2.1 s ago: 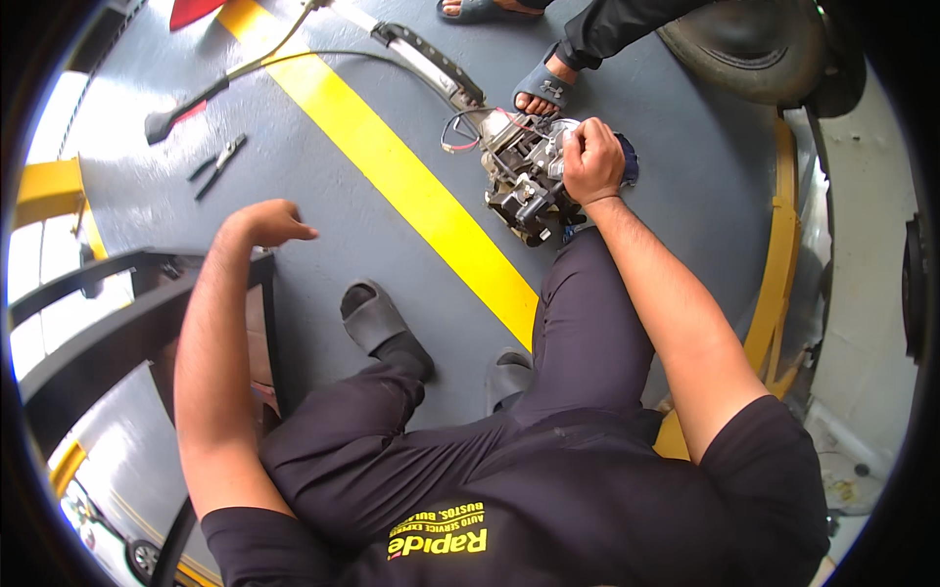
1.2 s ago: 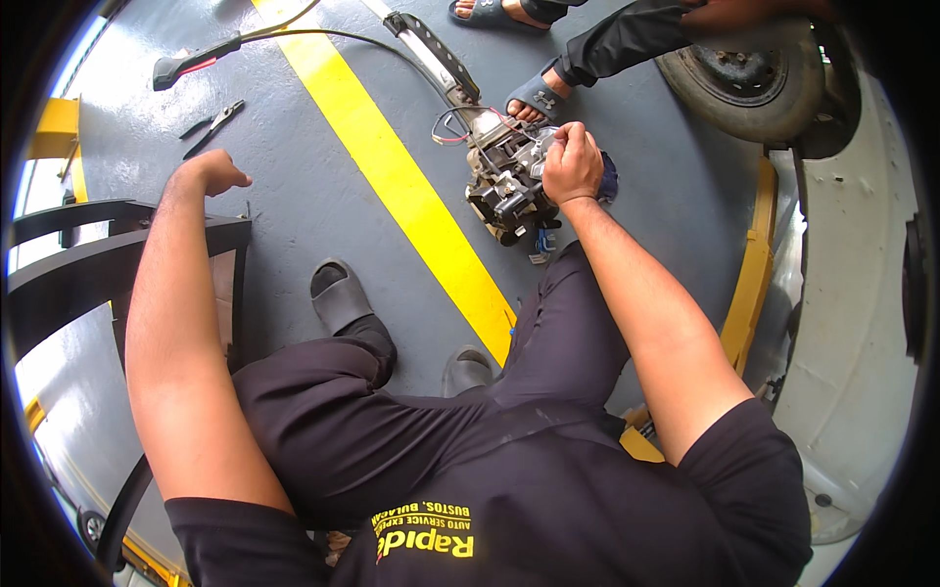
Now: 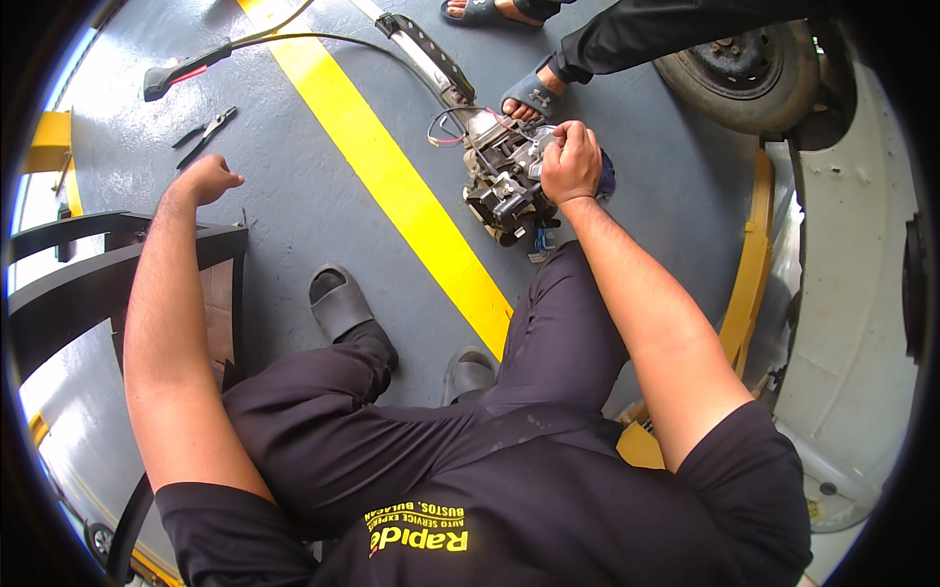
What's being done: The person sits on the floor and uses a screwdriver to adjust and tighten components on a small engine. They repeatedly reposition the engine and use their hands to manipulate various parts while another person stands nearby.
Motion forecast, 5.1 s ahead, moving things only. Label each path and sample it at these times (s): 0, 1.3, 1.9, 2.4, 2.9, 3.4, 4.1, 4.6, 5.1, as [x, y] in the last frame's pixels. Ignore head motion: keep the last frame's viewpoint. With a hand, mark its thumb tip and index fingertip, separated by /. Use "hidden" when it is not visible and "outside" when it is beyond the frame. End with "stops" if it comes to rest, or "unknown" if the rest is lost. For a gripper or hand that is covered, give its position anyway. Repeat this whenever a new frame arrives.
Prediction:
left hand: [238, 179]/[221, 177] [236, 172]/[221, 166] [253, 148]/[237, 143] stops
right hand: [553, 144]/[559, 131] [510, 102]/[507, 89] [505, 118]/[500, 103] [578, 84]/[565, 81] [566, 117]/[568, 120] [560, 121]/[564, 125] [558, 122]/[563, 123] [557, 128]/[567, 123] [600, 168]/[606, 149]

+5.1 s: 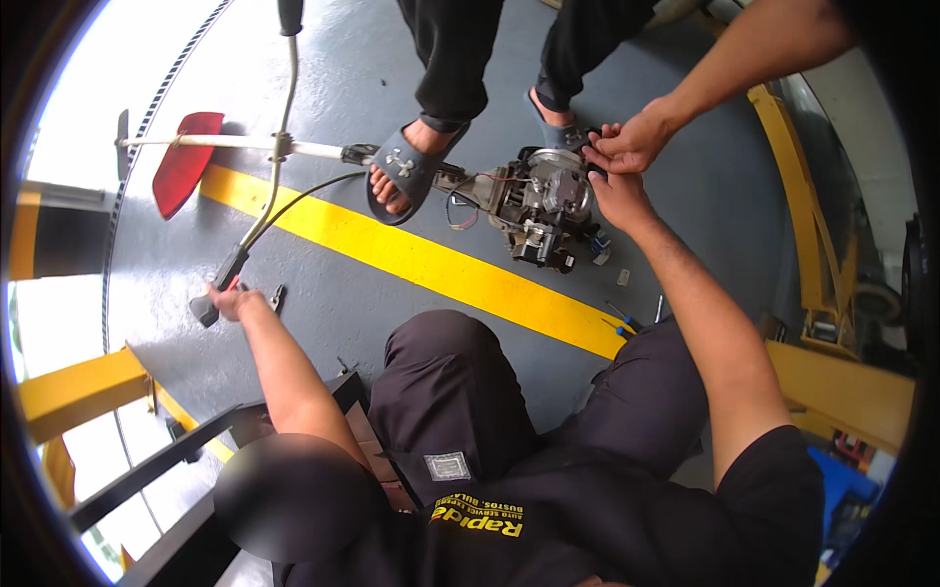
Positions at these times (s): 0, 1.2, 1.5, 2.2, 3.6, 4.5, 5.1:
left hand: [205, 281]/[219, 284] [193, 282]/[200, 280] stops
right hand: [596, 162]/[589, 142] [557, 280]/[557, 265] [560, 248]/[560, 224] [557, 238]/[577, 263] [558, 230]/[569, 187] [532, 178]/[568, 147] [532, 179]/[564, 149]

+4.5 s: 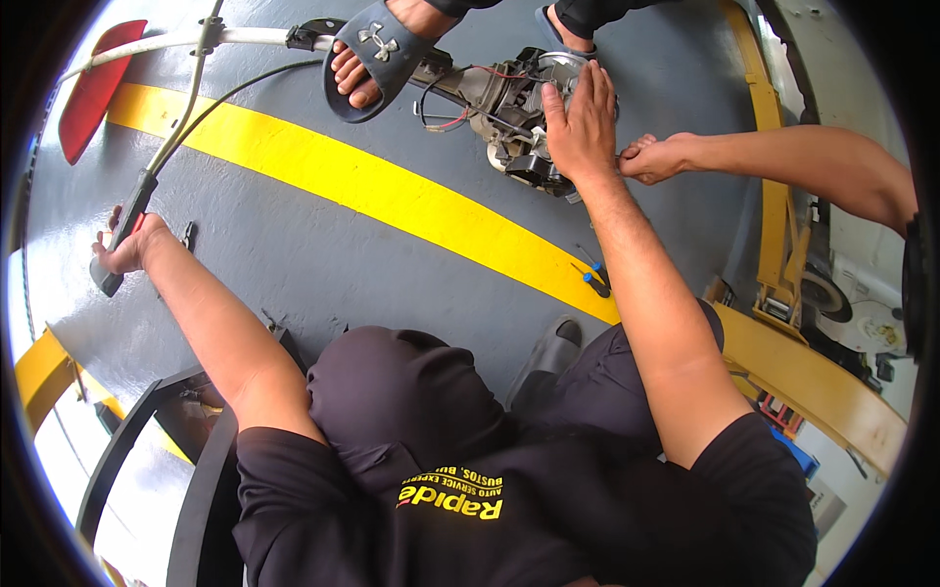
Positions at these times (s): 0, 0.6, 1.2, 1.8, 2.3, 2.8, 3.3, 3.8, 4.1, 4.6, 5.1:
brush cutter with exposed engine: [529, 117] [524, 123] [519, 127] [516, 128] [513, 133] [513, 133] [510, 136] [510, 136] [512, 135] [502, 116] [512, 119]
right hand: [541, 90]/[586, 67] [541, 93]/[583, 68] [551, 96]/[586, 70] [559, 95]/[592, 71] [558, 93]/[593, 69] [556, 90]/[590, 68] [553, 99]/[587, 75] stops

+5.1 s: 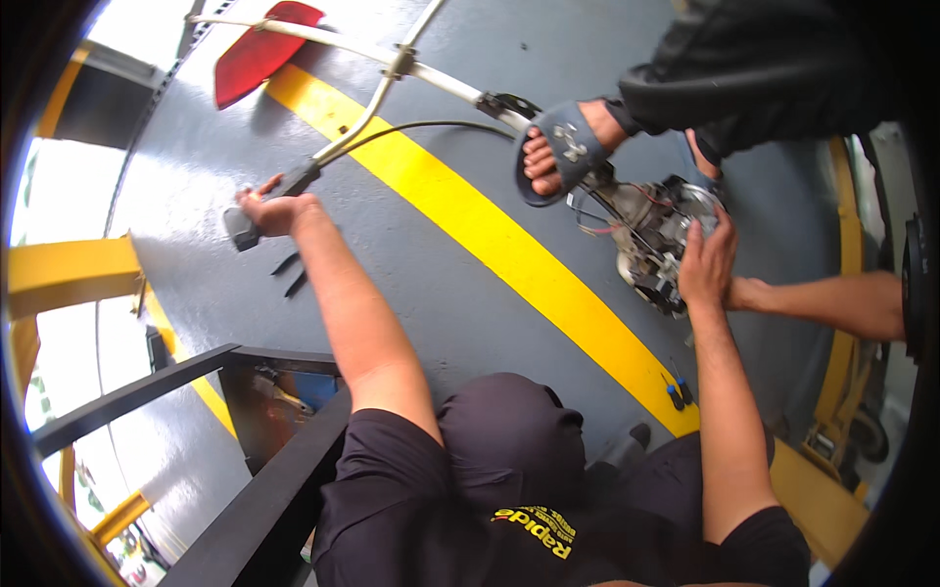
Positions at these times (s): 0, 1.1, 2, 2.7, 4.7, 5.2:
left hand: [238, 197]/[245, 193] [233, 195]/[238, 196] [236, 194]/[234, 197] [266, 177]/[276, 184] [237, 192]/[244, 193] [232, 192]/[239, 198]
right hand: [692, 225]/[716, 205] [691, 221]/[713, 206] [695, 223]/[716, 209] [700, 228]/[708, 200] [685, 206]/[721, 191] [683, 217]/[718, 197]

